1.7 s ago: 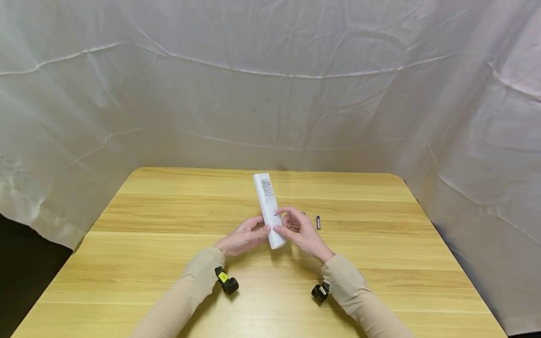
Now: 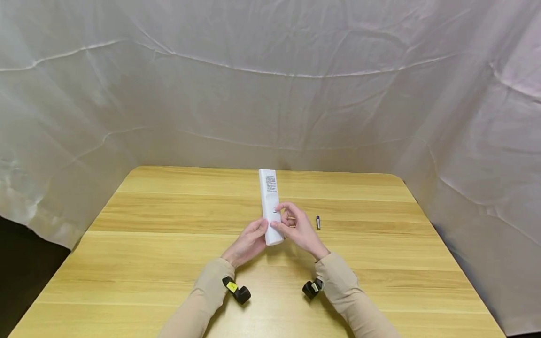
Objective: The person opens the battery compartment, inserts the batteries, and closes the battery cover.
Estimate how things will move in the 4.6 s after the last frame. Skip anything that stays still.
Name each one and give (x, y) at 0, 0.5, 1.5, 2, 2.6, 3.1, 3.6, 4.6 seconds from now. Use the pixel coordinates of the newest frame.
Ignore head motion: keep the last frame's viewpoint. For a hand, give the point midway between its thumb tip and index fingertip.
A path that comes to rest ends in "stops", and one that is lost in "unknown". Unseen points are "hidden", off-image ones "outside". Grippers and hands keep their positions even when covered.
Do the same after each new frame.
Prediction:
white battery cover: (275, 229) (277, 230) (278, 230) (279, 230) (279, 229) (280, 229) (281, 228) (290, 230)
right hand: (276, 218) (277, 219) (278, 221) (279, 221) (279, 221) (281, 221) (283, 220) (292, 227)

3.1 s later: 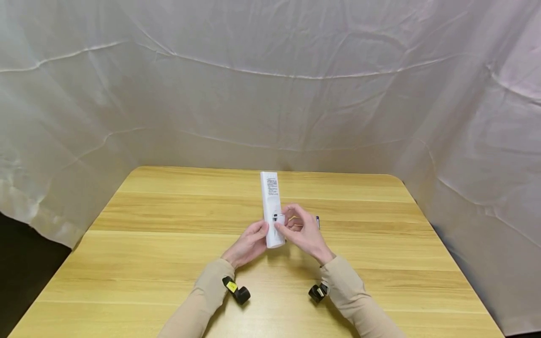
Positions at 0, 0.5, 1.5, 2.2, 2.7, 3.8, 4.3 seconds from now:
white battery cover: (280, 229) (281, 228) (289, 230) (297, 235) (306, 240) (329, 234) (338, 227)
right hand: (281, 220) (283, 220) (292, 227) (304, 235) (314, 240) (337, 236) (345, 229)

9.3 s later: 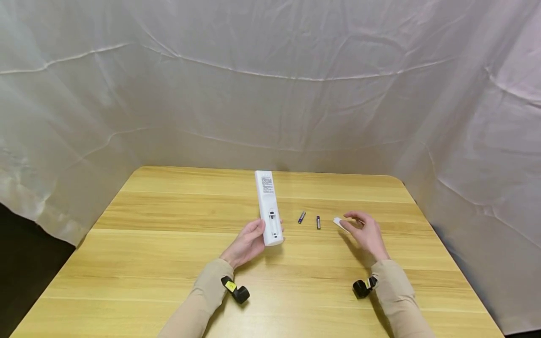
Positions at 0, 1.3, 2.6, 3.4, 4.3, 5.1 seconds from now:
blue and silver battery: (319, 223) (319, 223) (318, 220) (317, 219) (315, 214) (307, 211)
right hand: (344, 218) (324, 220) (318, 222) (317, 221) (315, 214) (308, 211)

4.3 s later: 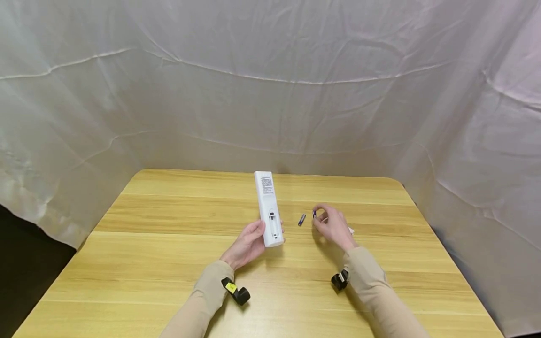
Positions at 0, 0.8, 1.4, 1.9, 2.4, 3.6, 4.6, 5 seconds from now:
blue and silver battery: (314, 216) (306, 213) (293, 216) (286, 219) (278, 221) (274, 226) stops
right hand: (315, 216) (307, 213) (295, 214) (287, 216) (279, 217) (273, 222) stops

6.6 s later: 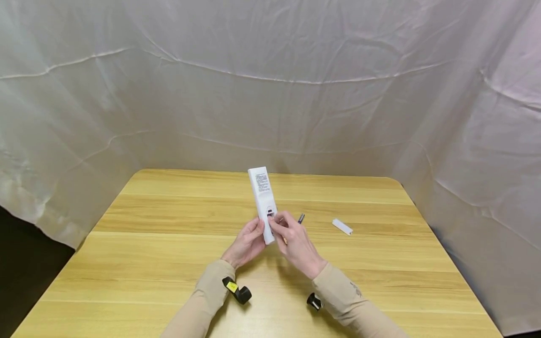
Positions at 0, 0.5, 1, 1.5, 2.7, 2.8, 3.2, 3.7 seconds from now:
right hand: (271, 225) (271, 225) (271, 225) (272, 222) (268, 219) (268, 219) (268, 219) (276, 214)

